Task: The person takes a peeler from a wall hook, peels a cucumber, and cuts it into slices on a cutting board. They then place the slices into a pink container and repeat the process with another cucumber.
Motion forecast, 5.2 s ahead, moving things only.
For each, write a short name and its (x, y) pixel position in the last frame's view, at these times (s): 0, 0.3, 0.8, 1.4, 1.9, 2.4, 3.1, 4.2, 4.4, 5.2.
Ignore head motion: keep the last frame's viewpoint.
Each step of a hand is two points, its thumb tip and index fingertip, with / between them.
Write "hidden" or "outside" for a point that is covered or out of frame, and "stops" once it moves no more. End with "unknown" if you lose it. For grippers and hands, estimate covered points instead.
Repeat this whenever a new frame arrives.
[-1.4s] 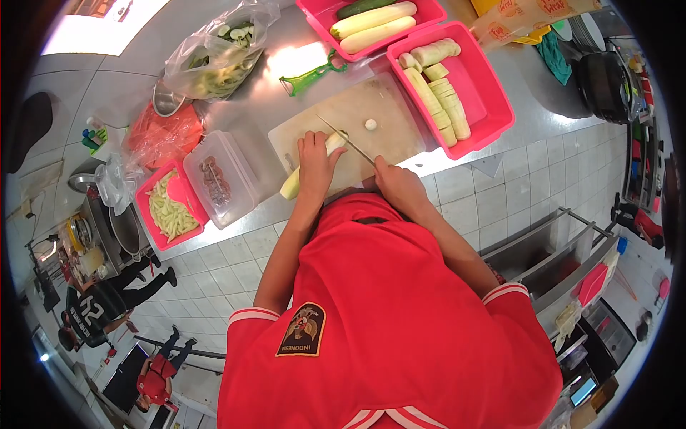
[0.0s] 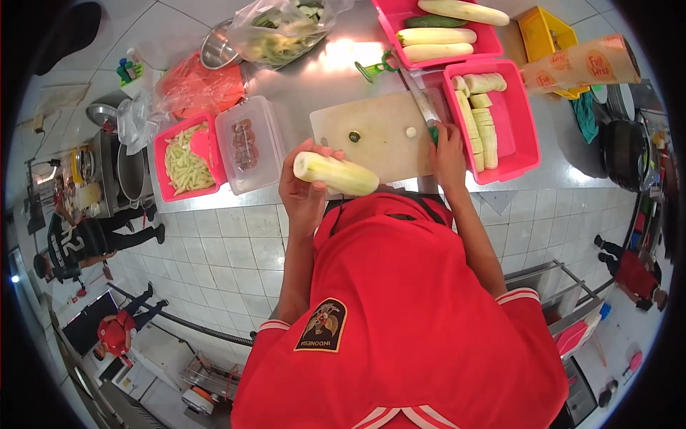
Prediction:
peeled cucumber: (337, 174) (317, 179) (288, 188) (283, 182) (351, 161) (357, 165) (385, 146) stops
green-handled knife: (422, 107) (425, 114) (425, 114) (425, 114) (423, 110) (425, 119) (414, 149) (411, 153) (409, 156) (404, 149)
dark green cucumber tip: (354, 136) (354, 136) (336, 128) hidden hidden hidden hidden hidden hidden hidden
green vegetable peeler: (376, 69) (370, 82) stops
left hand: (326, 184)/(311, 142) (287, 176)/(298, 135) (259, 181)/(266, 154) (256, 174)/(261, 152) (322, 158)/(314, 156) (366, 178)/(358, 155) (392, 155)/(383, 134) stops
right hand: (433, 143)/(438, 123) (408, 140)/(403, 126) (355, 141)/(349, 135) (322, 2)/outside (429, 144)/(439, 126) (427, 148)/(439, 130) (427, 180)/(433, 182) (423, 184)/(429, 182) (422, 185)/(427, 183) (414, 181)/(421, 179)

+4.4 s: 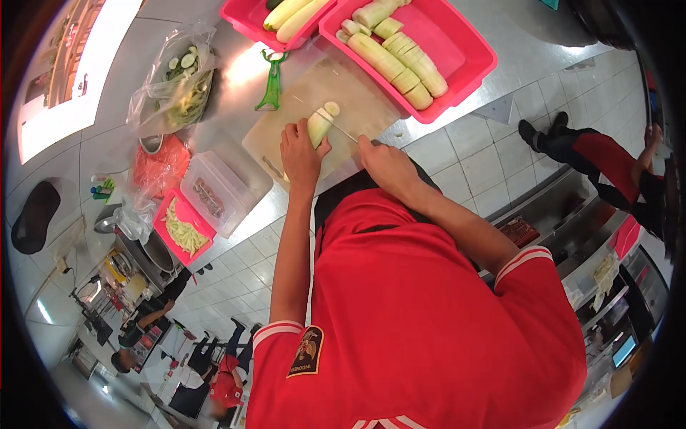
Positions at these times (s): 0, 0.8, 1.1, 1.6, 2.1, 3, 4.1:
green-handled knife: (343, 131) (336, 127) (330, 130) (332, 130) (331, 137) (330, 140) (325, 137)
right hand: (366, 155)/(370, 150) (359, 153)/(365, 147) (359, 161)/(362, 154) (357, 159)/(362, 154) (358, 164)/(361, 158) (356, 166)/(360, 160) (347, 163)/(357, 158)

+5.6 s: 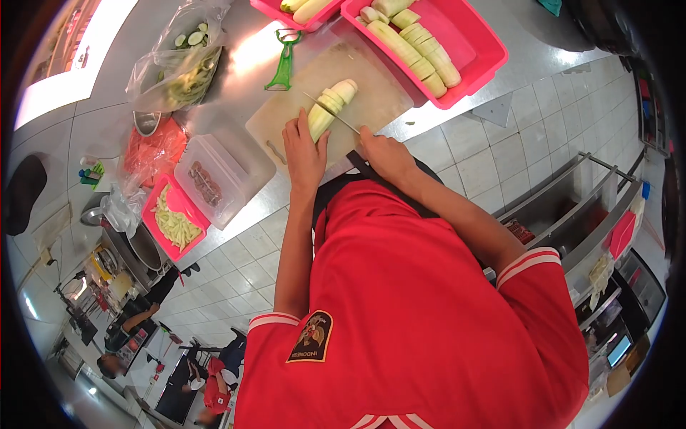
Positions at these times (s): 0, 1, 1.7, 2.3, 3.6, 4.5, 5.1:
peeled cucumber: (320, 117) (318, 118) (317, 116) (317, 116) (313, 119) (309, 121) (307, 123)
green-handled knife: (339, 118) (340, 120) (337, 122) (333, 125) (334, 129) (330, 129) (326, 130)
left hand: (326, 133)/(306, 111) (322, 136)/(299, 117) (320, 137)/(303, 120) (318, 134)/(301, 119) (314, 137)/(297, 124) (309, 141)/(294, 133) (308, 141)/(294, 133)
right hand: (366, 147)/(370, 140) (366, 148)/(370, 141) (366, 151)/(368, 142) (359, 152)/(369, 147) (364, 154)/(366, 148) (361, 156)/(363, 149) (352, 155)/(362, 150)

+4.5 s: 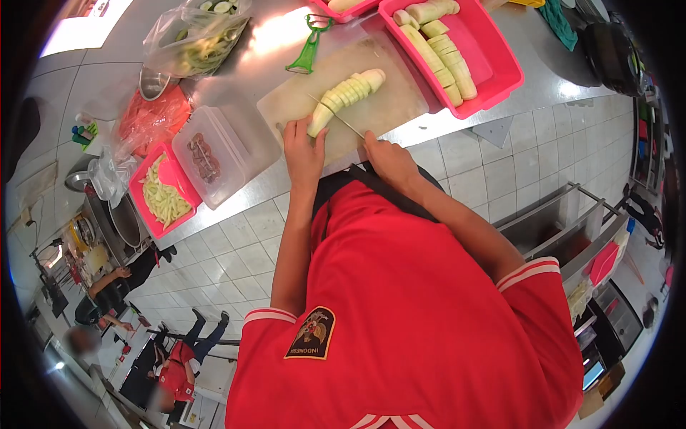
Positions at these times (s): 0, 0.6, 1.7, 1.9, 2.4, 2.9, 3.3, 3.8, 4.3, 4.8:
peeled cucumber: (327, 108) (324, 111) (323, 113) (322, 112) (319, 116) (297, 129) (302, 127) (293, 124) (299, 128) (307, 129)
green-handled knife: (344, 121) (342, 121) (344, 125) (342, 124) (338, 125) (343, 113) (333, 112) (339, 110) (332, 106) (337, 112)
left hand: (323, 129)/(310, 117) (322, 129)/(310, 118) (322, 127)/(310, 115) (322, 129)/(310, 117) (321, 129)/(309, 118) (302, 140)/(285, 122) (312, 134)/(295, 119) (294, 127)/(295, 117) (296, 119)/(297, 107) (313, 132)/(299, 123)
right hand: (371, 152)/(374, 145) (364, 149)/(375, 146) (373, 155)/(373, 147) (366, 151)/(373, 146) (361, 153)/(372, 149) (365, 144)/(376, 142) stops

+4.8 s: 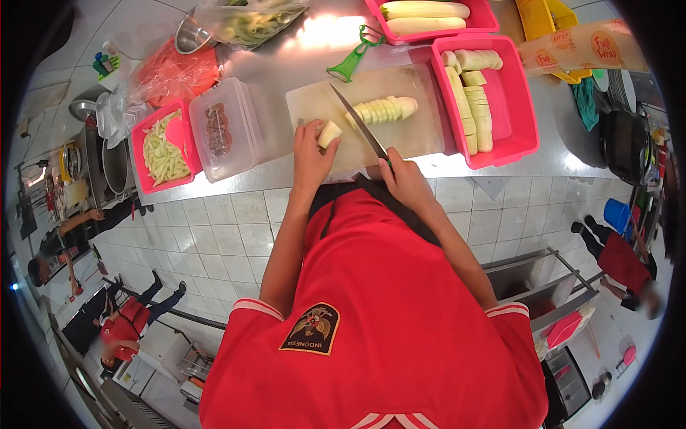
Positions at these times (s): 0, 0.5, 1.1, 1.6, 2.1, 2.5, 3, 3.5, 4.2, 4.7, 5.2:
green-handled knife: (363, 128) (350, 134) (350, 133) (351, 135) stops
right hand: (380, 163)/(389, 162) (371, 164)/(381, 162) (370, 165)/(382, 163) (370, 165)/(381, 164) (366, 170)/(377, 170) (364, 171)/(375, 170) (363, 169)/(374, 169) (363, 170)/(375, 170) (365, 170)/(377, 169) (365, 169)/(374, 168) (366, 171)/(371, 167)

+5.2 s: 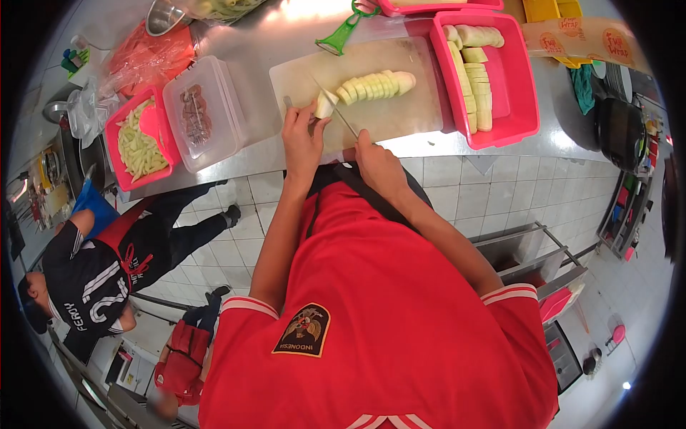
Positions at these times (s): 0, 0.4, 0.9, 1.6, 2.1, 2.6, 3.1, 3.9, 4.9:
left hand: (326, 119)/(319, 101) (327, 119)/(316, 102) (326, 116)/(315, 107) (325, 117)/(317, 106) (324, 116)/(318, 105) (322, 116)/(312, 107) (323, 115)/(315, 105) (320, 114)/(314, 105) (311, 113)/(312, 104)

